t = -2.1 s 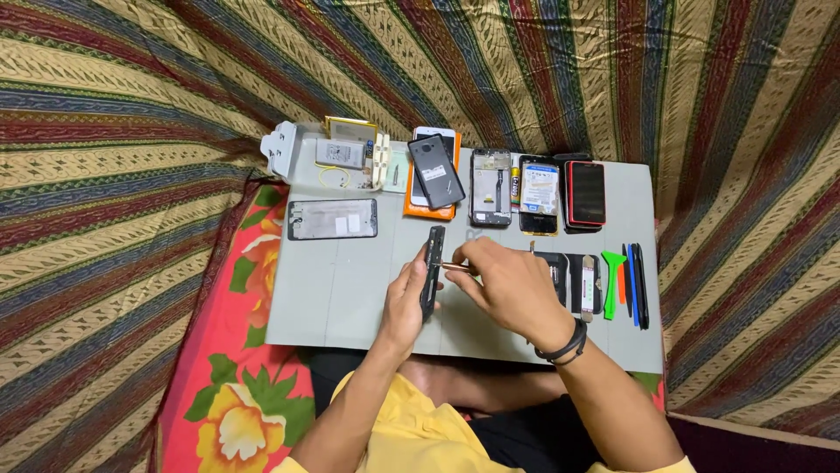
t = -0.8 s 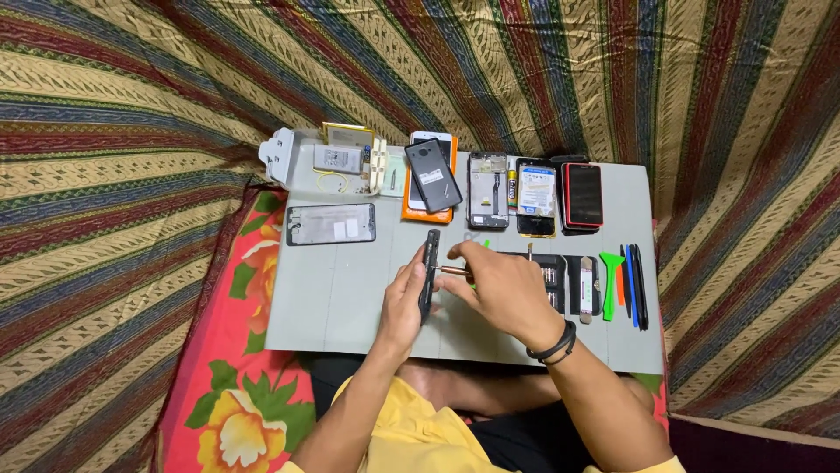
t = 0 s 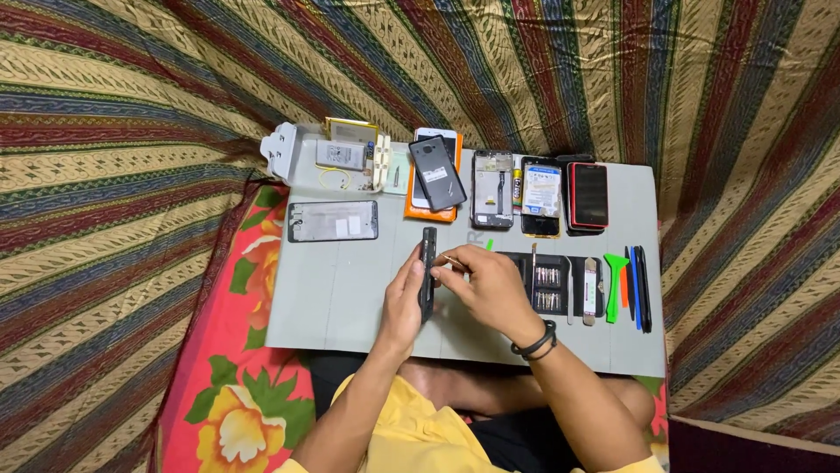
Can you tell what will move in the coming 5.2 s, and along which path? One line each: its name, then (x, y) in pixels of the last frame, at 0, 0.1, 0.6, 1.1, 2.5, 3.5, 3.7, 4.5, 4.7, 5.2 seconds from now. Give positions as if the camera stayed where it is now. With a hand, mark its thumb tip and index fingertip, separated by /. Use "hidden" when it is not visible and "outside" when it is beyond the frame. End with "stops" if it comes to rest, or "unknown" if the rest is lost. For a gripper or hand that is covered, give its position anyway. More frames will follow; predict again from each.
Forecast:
black smartphone without back cover: (427, 272) (426, 271) (422, 263) (408, 268) (434, 274) stops
small metal precision screwdriver: (450, 264) (450, 263) (448, 255) (461, 211) (456, 273) stops
left hand: (416, 262)/(422, 244) (416, 264)/(420, 243) (416, 267)/(416, 243) (395, 259)/(398, 242) (405, 257)/(446, 267) (420, 266)/(449, 271) (420, 264)/(449, 265) (420, 268)/(439, 256) stops
right hand: (438, 274)/(438, 268) (436, 273)/(434, 266) (431, 270)/(433, 269) (443, 216)/(456, 222) (460, 278)/(459, 272) (464, 280)/(471, 268) (461, 277)/(470, 274) (456, 283)/(466, 261) (458, 278)/(465, 269) (454, 277)/(460, 268)

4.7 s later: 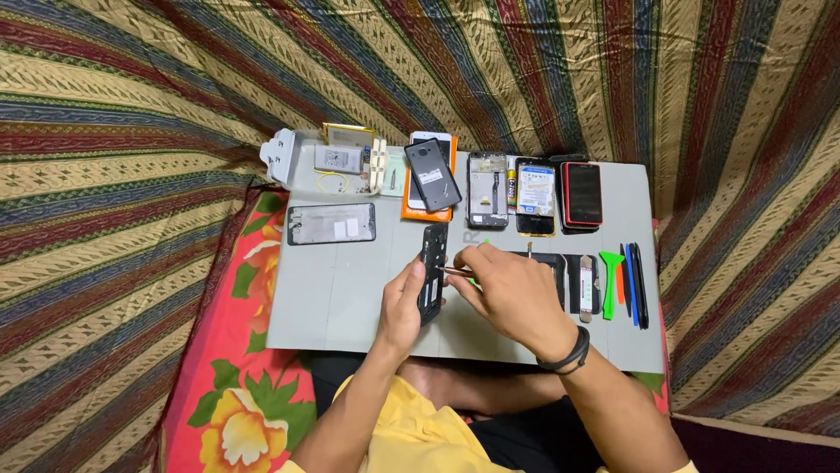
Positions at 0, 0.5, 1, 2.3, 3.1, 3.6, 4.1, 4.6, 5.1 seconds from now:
black smartphone without back cover: (432, 272) (430, 270) (431, 270) (410, 270) (408, 278) (407, 278) (418, 263) (432, 271) (437, 272)
small metal precision screwdriver: (461, 272) (458, 269) (458, 269) (459, 222) hidden hidden (477, 254) (466, 264) (466, 265)
left hand: (419, 265)/(436, 254) (416, 264)/(434, 254) (418, 264)/(433, 252) (391, 255)/(415, 259) (396, 265)/(415, 266) (394, 263)/(414, 265) (389, 247)/(426, 242) (402, 251)/(445, 250) (423, 269)/(451, 259)
right hand: (457, 276)/(463, 268) (452, 275)/(458, 266) (452, 274)/(457, 263) (448, 223)/(450, 202) (442, 187)/(448, 191) (448, 191)/(447, 182) (472, 259)/(477, 249) (476, 267)/(475, 265) (480, 263)/(480, 269)

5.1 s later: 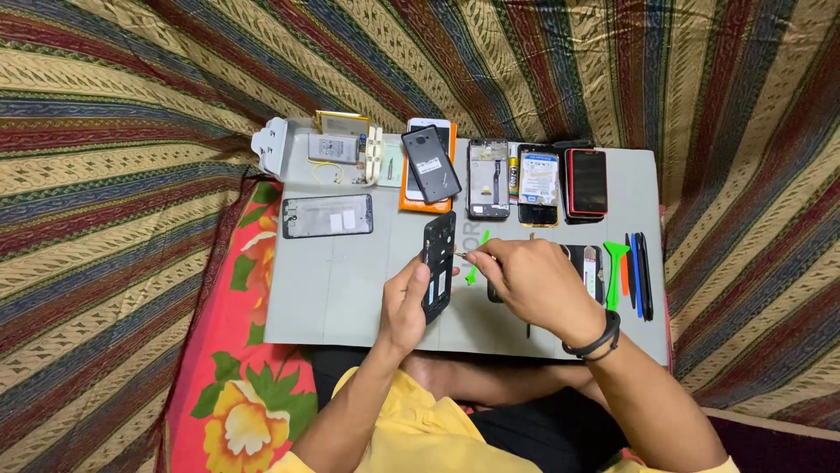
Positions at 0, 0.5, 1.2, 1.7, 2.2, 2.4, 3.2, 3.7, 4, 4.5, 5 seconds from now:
black smartphone without back cover: (437, 265) (437, 266) (438, 266) (437, 266) (432, 266) (430, 263) (425, 265) (397, 261) stops
small metal precision screwdriver: (467, 258) (470, 258) (467, 256) (465, 257) (458, 254) (457, 253) (458, 255) (452, 213) (453, 202) (455, 188) (457, 174)
left hand: (423, 262)/(452, 252) (420, 262)/(448, 255) (425, 262)/(448, 249) (424, 260)/(446, 246) (418, 260)/(437, 242) (416, 260)/(433, 243) (412, 258)/(429, 240) (379, 254)/(395, 239) (374, 256)/(389, 240) (373, 258)/(388, 242) (367, 253)/(396, 243)
right hand: (482, 256)/(481, 261) (478, 264)/(483, 264) (477, 256)/(487, 262) (474, 256)/(485, 262) (468, 253)/(477, 257) (460, 258)/(471, 249) (457, 257)/(461, 250) (452, 220)/(454, 190) (445, 204)/(444, 185) (436, 182)/(440, 184) (466, 181)/(455, 170)

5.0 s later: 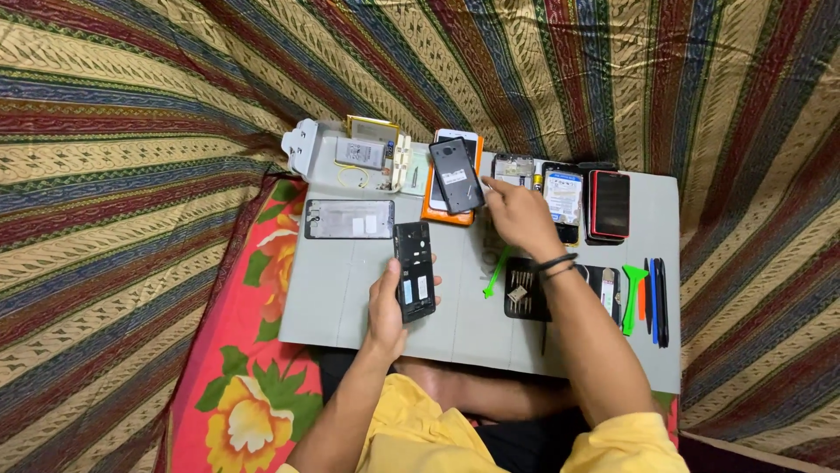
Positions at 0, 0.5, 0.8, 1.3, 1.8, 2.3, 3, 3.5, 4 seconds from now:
black smartphone without back cover: (415, 271) (434, 255) (441, 257) (446, 261) (448, 263) (448, 262) (447, 262) (444, 259) (439, 260)
small metal precision screwdriver: (484, 185) (533, 255) (503, 278) (498, 285) (490, 283) (486, 280) (484, 280) (479, 275) (479, 276)
left hand: (391, 258)/(419, 250) (402, 242)/(442, 231) (409, 241)/(452, 229) (419, 252)/(459, 241) (428, 264)/(461, 249) (429, 265)/(459, 248) (432, 263)/(460, 246) (429, 258)/(456, 240) (424, 261)/(450, 242)
right hand: (494, 194)/(482, 182) (526, 263)/(529, 248) (509, 284)/(507, 274) (505, 291)/(507, 289) (498, 286)/(504, 285) (494, 283)/(502, 285) (492, 280)/(503, 283) (490, 280)/(501, 284) (479, 282)/(490, 278)

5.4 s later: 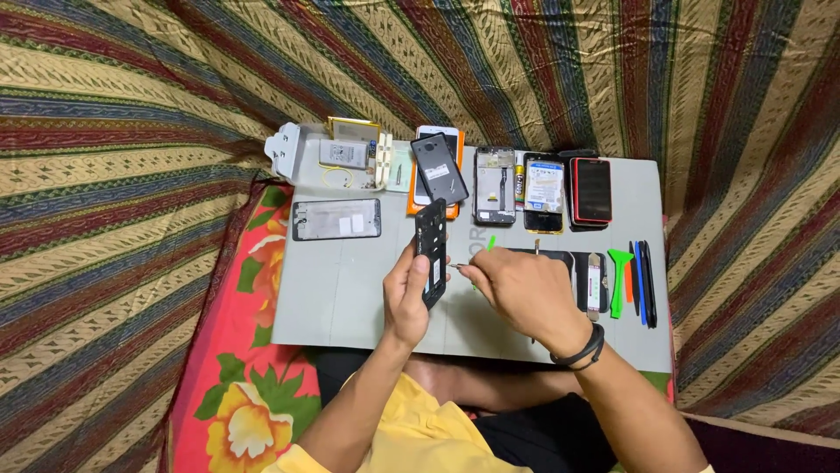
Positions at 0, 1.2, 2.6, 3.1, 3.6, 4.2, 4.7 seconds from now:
black smartphone without back cover: (432, 254) (392, 260) (390, 270) (392, 274) (404, 251) (423, 251) (423, 257)
small metal precision screwdriver: (463, 267) (458, 221) hidden hidden (494, 196) (450, 284) (445, 289)
left hand: (421, 254)/(439, 230) (382, 260)/(390, 237) (381, 271)/(388, 248) (384, 275)/(393, 253) (372, 240)/(409, 226) (391, 216)/(447, 227) (393, 221)/(442, 231)
right hand: (470, 270)/(484, 276) (455, 227)/(453, 207) (451, 198)/(450, 198) (442, 191)/(441, 185) (493, 205)/(494, 192) (459, 290)/(454, 284) (451, 293)/(450, 290)

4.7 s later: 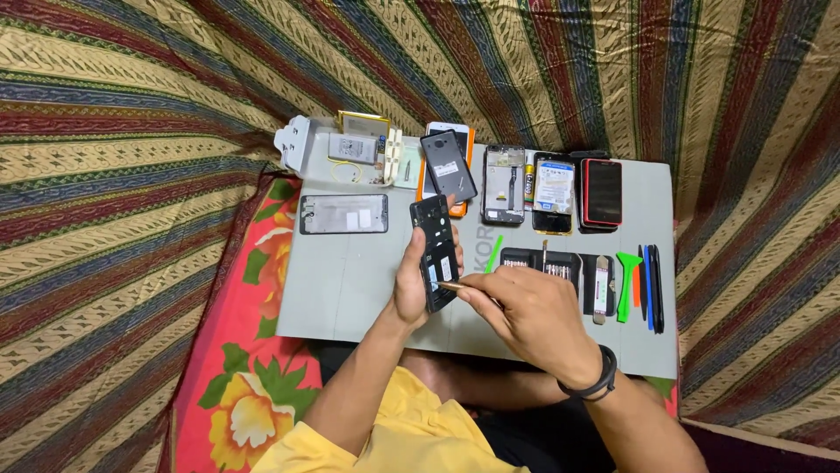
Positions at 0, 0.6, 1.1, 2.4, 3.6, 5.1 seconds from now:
black smartphone without back cover: (436, 254) (437, 252) (438, 251) (437, 249) (414, 251) (414, 244)
small metal precision screwdriver: (458, 286) (458, 283) (467, 280) (463, 277) (461, 248) (489, 247)
left hand: (407, 217)/(456, 228) (409, 225)/(451, 234) (417, 228)/(448, 239) (421, 224)/(443, 233) (396, 225)/(421, 239) (368, 215)/(421, 211)
right hand: (464, 291)/(463, 287) (472, 287)/(473, 281) (471, 290)/(473, 275) (459, 282)/(468, 273) (458, 252)/(454, 230) (496, 253)/(496, 245)

